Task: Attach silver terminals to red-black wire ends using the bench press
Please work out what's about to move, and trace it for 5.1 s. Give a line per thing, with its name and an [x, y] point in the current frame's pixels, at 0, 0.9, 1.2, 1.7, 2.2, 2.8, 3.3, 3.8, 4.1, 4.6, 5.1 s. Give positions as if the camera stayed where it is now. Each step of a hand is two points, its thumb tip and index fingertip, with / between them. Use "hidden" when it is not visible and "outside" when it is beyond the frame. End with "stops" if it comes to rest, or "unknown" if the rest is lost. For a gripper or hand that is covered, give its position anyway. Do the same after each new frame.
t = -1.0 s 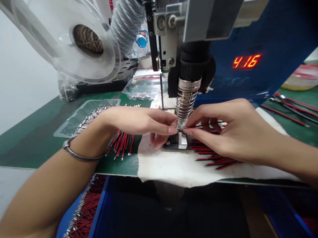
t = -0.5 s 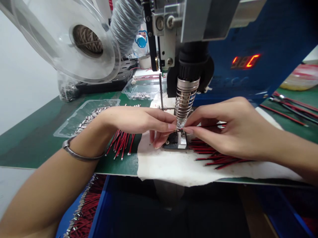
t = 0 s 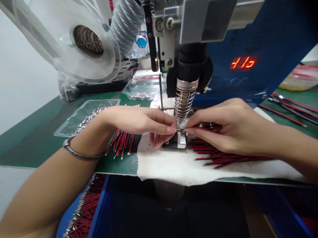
red-black wire: [188, 128] [187, 128] [187, 129] [190, 131] [196, 130] [203, 130] stops
right hand: [191, 131]/[187, 135] [189, 130]/[187, 136] [190, 131]/[187, 136] [190, 131]/[190, 139] [190, 128]/[182, 135] [187, 130]/[183, 135] [188, 128]/[183, 133] [189, 129]/[185, 134] [192, 129]/[186, 133] [192, 128]/[188, 136] [195, 126]/[187, 136]

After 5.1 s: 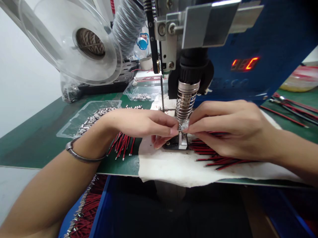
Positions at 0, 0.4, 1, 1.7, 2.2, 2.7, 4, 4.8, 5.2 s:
right hand: [197, 128]/[189, 137] [194, 130]/[187, 136] [191, 130]/[187, 136] [189, 131]/[186, 135] [191, 131]/[186, 134] stops

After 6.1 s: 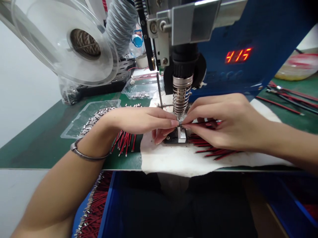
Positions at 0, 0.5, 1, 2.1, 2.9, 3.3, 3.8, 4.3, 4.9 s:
left hand: [179, 126]/[165, 140] [177, 126]/[164, 141] [177, 125]/[163, 141] [178, 125]/[163, 140] [179, 126]/[163, 140] [174, 123]/[155, 134] [172, 112]/[153, 117] [171, 113]/[154, 118] [175, 130]/[158, 141]

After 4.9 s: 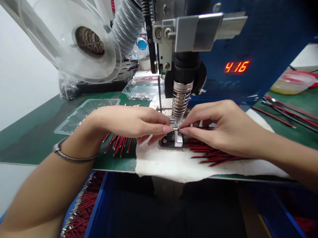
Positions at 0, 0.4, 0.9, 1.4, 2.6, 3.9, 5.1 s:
red-black wire: [195, 128] [193, 127] [193, 127] [194, 128] [187, 130] stops
left hand: [172, 134]/[154, 144] [175, 133]/[159, 143] [175, 130]/[158, 144] [178, 130]/[156, 144] [178, 133]/[156, 143] [175, 130]/[155, 140] [172, 133]/[155, 142]

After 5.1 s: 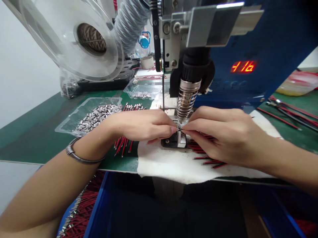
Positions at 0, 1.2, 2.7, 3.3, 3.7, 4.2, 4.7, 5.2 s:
left hand: [175, 133]/[158, 142] [172, 109]/[154, 119] stops

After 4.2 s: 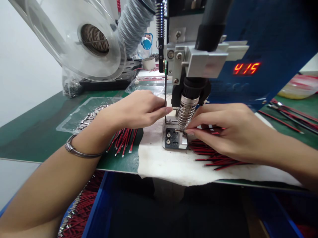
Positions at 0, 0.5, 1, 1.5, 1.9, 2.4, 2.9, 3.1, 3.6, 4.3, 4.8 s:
red-black wire: [198, 129] [198, 129] [197, 129] [199, 129] [194, 137] [193, 138] [193, 135] [193, 139] stops
silver terminal: [179, 131] [179, 131] [179, 130] [179, 131] [178, 137] [179, 140] [179, 137] [179, 142] [182, 145] [185, 146] [180, 143]
right hand: [190, 129]/[185, 134] [190, 129]/[185, 135] [192, 129]/[188, 136] [192, 130]/[189, 134] [193, 136]/[192, 140] [196, 136]/[194, 140] [193, 133]/[191, 139] [194, 135]/[193, 141] [195, 133]/[196, 141] [195, 132]/[198, 139] [194, 135]/[195, 141]

